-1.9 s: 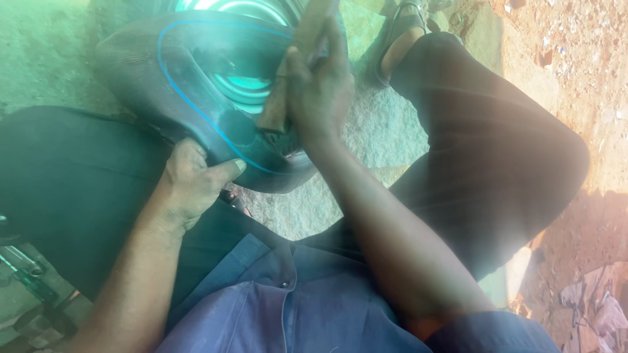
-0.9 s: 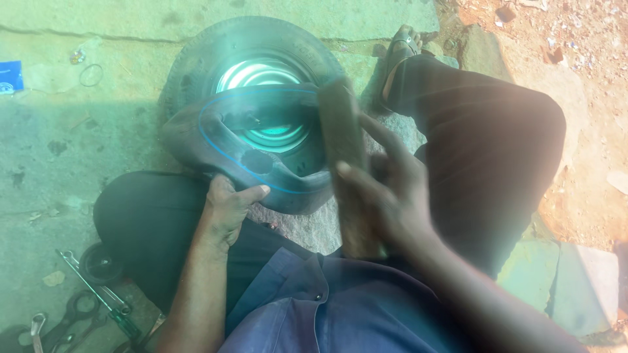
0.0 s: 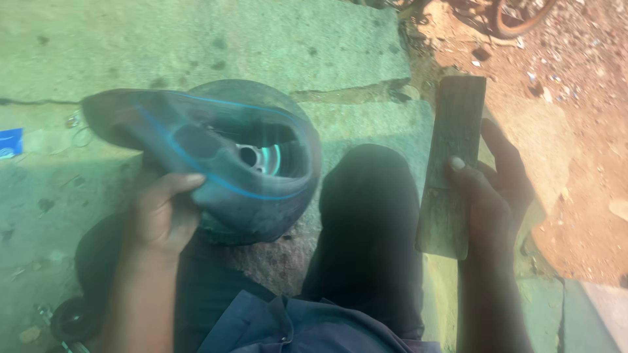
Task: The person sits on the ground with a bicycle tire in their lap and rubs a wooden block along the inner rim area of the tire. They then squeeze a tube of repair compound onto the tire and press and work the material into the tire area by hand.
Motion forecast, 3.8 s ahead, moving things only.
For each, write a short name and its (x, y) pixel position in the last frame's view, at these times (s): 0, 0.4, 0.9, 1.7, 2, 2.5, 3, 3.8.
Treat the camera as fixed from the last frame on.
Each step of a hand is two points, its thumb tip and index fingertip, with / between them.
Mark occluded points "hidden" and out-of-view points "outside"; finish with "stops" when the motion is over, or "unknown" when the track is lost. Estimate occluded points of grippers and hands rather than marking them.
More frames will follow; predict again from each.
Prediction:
black inner tube with blue stripe: (218, 157) (224, 173) (230, 171) (230, 167) (228, 165) (230, 176) (239, 165) (235, 158)
wooden block: (451, 167) (421, 197) hidden hidden hidden hidden hidden hidden
left hand: (189, 186)/(183, 140) (183, 216)/(189, 199) (175, 189)/(190, 195) (176, 187)/(206, 180) (170, 182)/(206, 177) (91, 213)/(59, 192) outside outside
right hand: (451, 174)/(478, 135) (414, 203)/(439, 188) (380, 248)/(383, 250) (225, 138)/(227, 114) (219, 129)/(218, 111) (275, 129)/(273, 137) (277, 136)/(277, 139) (268, 159)/(269, 156)

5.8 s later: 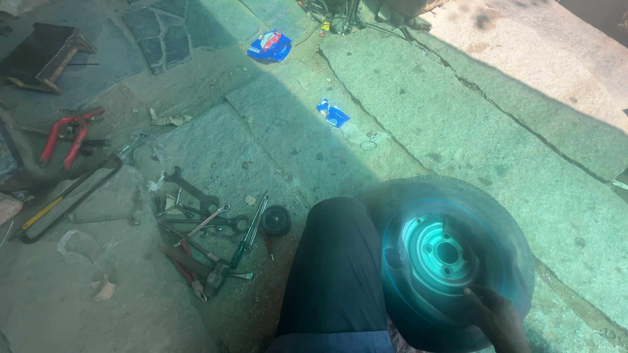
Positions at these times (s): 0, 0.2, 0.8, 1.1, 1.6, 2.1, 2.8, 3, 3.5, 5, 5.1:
red and yellow glue tube: hidden hidden (264, 243) (411, 282) (420, 276) (418, 271) (422, 266) (427, 263) (413, 265) (419, 261) (429, 261)
small glue tube cap: hidden hidden (229, 247) (398, 268) (409, 254) (405, 257) (390, 240) (393, 240) hidden hidden hidden
right hand: (465, 288)/(468, 287) (464, 287)/(468, 286) (460, 286)/(457, 279) (433, 292)/(418, 282) (423, 279)/(411, 289) (408, 278)/(410, 269) (418, 271)/(423, 264) (423, 267)/(428, 259) (416, 265)/(426, 259) (429, 261)/(432, 255) (432, 262)/(437, 254)

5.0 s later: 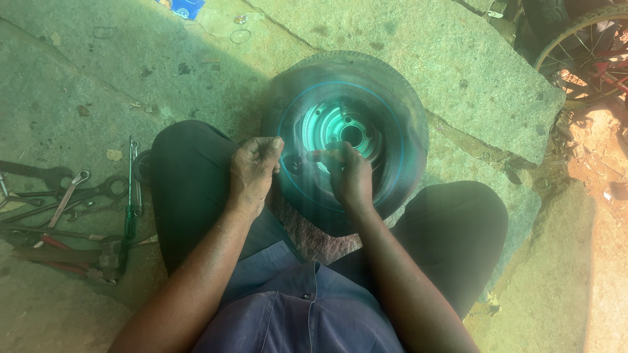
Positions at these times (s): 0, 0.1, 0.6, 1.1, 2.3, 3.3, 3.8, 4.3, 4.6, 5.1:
left hand: (287, 131)/(286, 137) (283, 131)/(284, 134) (299, 146)/(299, 151) (301, 141)/(293, 139) (296, 145)/(293, 152) (167, 277)/(162, 272) (303, 115)/(248, 97) (315, 111)/(301, 128) (314, 116)/(302, 135) (314, 117)/(320, 132)
right hand: (329, 151)/(330, 144) (331, 151)/(335, 141) (330, 152)/(334, 141) (331, 153)/(335, 143) (323, 160)/(322, 170) (329, 160)/(333, 158) (318, 187)/(330, 183) (318, 198)/(326, 189) (316, 191)/(325, 189) (317, 164)/(340, 138)

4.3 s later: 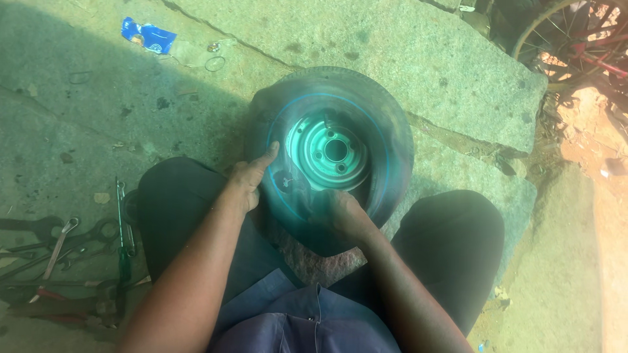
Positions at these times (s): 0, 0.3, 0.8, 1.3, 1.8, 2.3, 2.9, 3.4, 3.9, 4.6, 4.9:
left hand: (290, 135)/(282, 150) (291, 140)/(284, 156) (290, 142)/(301, 153) (290, 143)/(297, 155) (288, 140)/(284, 159) (288, 142)/(288, 159) (285, 143)/(299, 157) stops
right hand: (308, 219)/(315, 208) (304, 213)/(314, 208) (301, 186)/(323, 154) (298, 184)/(323, 140) (293, 186)/(319, 139) (291, 187)/(322, 137) (289, 187)/(325, 139) (287, 185)/(323, 140) (283, 187)/(320, 146) (289, 180)/(304, 168) (284, 188)/(305, 162)

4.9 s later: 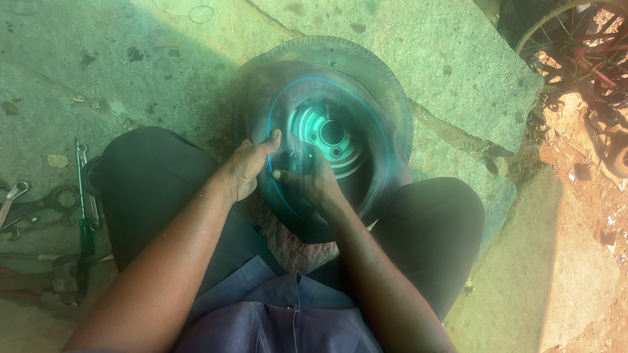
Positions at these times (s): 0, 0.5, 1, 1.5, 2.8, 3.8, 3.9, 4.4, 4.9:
black inner tube with blue stripe: (328, 149) (329, 151) (329, 152) (327, 154) (324, 148) (316, 140) (318, 142) (321, 147) (324, 157)
small blue repair patch: hidden hidden hidden hidden hidden outside outside (144, 277) (200, 242)
left hand: (283, 123)/(292, 138) (286, 125)/(287, 140) (289, 125)/(286, 140) (287, 125)/(279, 141) (180, 187)/(160, 158) outside outside (131, 284)/(127, 269) (138, 274)/(141, 258)
right hand: (276, 171)/(299, 143) (279, 172)/(300, 149) (283, 172)/(300, 153) (288, 176)/(301, 152) (332, 155)/(321, 130) (339, 146)/(329, 150) (338, 147)/(329, 148) (341, 152)/(340, 152) (346, 162)/(340, 156)

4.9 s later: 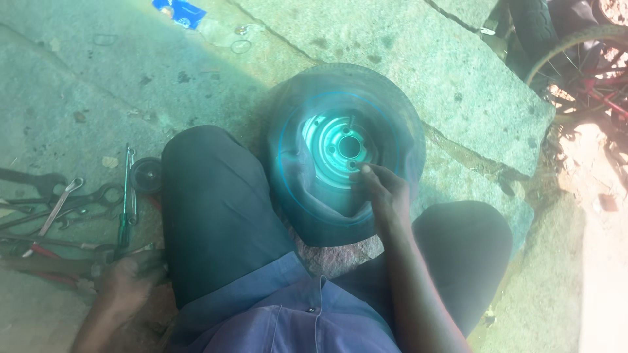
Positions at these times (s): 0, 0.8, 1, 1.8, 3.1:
small blue repair patch: (227, 237) (321, 183) (321, 184) (326, 197) (324, 192)
left hand: (171, 259)/(174, 247) (316, 186)/(321, 177) (317, 188)/(320, 180) (319, 195)/(322, 191) (318, 187)/(318, 187)
right hand: (364, 166)/(358, 163) (335, 208)/(344, 173) (336, 209)/(343, 172) (339, 194)/(342, 175) (454, 196)/(462, 181)

